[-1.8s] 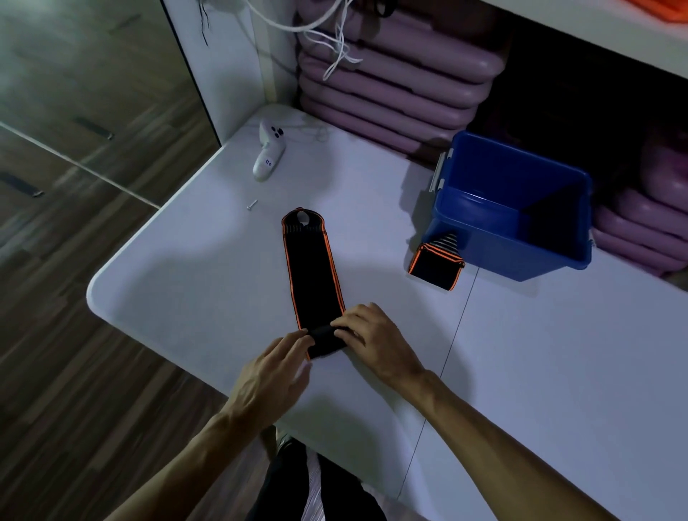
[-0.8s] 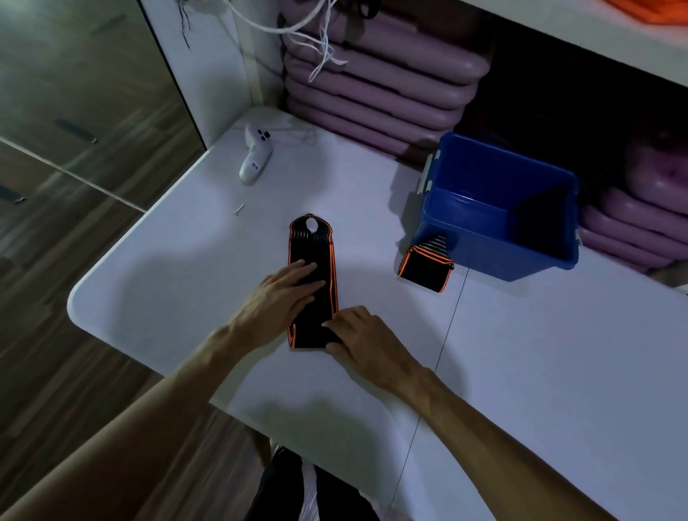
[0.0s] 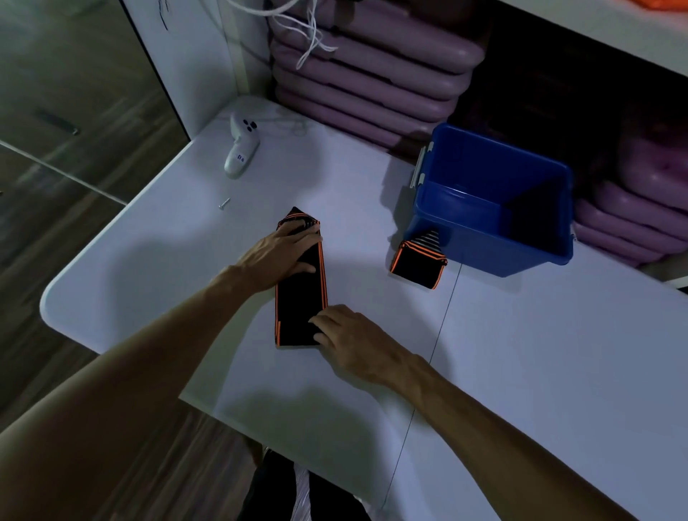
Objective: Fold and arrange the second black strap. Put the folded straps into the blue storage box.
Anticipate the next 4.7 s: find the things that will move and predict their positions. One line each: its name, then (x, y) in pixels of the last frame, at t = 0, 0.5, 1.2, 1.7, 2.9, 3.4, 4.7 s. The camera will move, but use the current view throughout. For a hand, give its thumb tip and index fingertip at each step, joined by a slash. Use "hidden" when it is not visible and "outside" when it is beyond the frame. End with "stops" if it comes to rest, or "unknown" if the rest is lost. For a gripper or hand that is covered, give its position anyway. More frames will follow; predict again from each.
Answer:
black strap with orange trim: (301, 281) (293, 276) (295, 272) (287, 279) (289, 269) (331, 264) (448, 175)
left hand: (316, 268)/(318, 236) (288, 273)/(290, 272) (290, 316)/(287, 298) (292, 303)/(289, 291) (280, 265)/(261, 247) (325, 271)/(322, 254) (434, 171)/(444, 135)
right hand: (316, 334)/(313, 318) (309, 303)/(299, 301) (306, 323)/(312, 293) (307, 283)/(309, 284) (296, 262)/(302, 246) (339, 288)/(340, 253) (448, 198)/(467, 160)

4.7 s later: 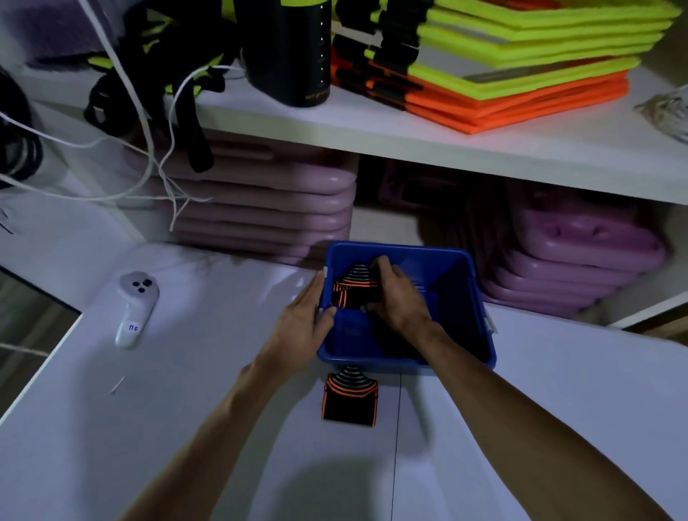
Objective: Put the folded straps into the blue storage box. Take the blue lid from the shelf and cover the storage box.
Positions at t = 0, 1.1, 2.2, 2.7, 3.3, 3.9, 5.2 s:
black strap with orange trim: (357, 290) (365, 302) (365, 302) (365, 302) hidden hidden hidden
black strap with orange trim: (350, 400) (348, 403) (409, 304) (419, 312) hidden hidden hidden
left hand: (332, 306)/(333, 266) (330, 310)/(332, 275) (329, 312)/(334, 280) (363, 292)/(343, 253) unknown
right hand: (366, 312)/(372, 270) (351, 424)/(357, 385) (412, 321)/(416, 286) (430, 287)/(450, 249) unknown

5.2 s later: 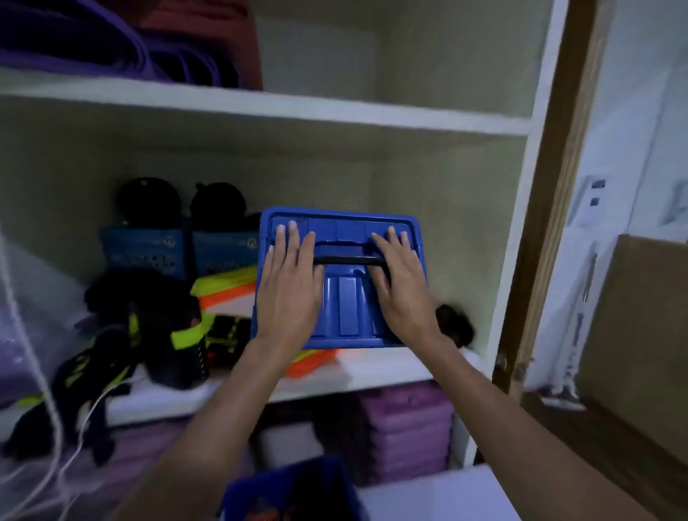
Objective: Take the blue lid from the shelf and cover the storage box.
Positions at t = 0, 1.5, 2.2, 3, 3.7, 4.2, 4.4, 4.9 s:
blue lid with black handle: (342, 279) outside outside outside outside outside outside outside
left hand: (318, 262)/(306, 229) (269, 514)/(255, 495) outside/(266, 498) outside/(265, 498) outside/(267, 498) outside/(267, 498) outside/(268, 497) outside
right hand: (373, 264)/(377, 235) (303, 504)/(315, 467) (339, 504)/(356, 515) (355, 516)/outside (332, 519)/outside outside/(350, 519) outside/(341, 503) outside/(308, 504)

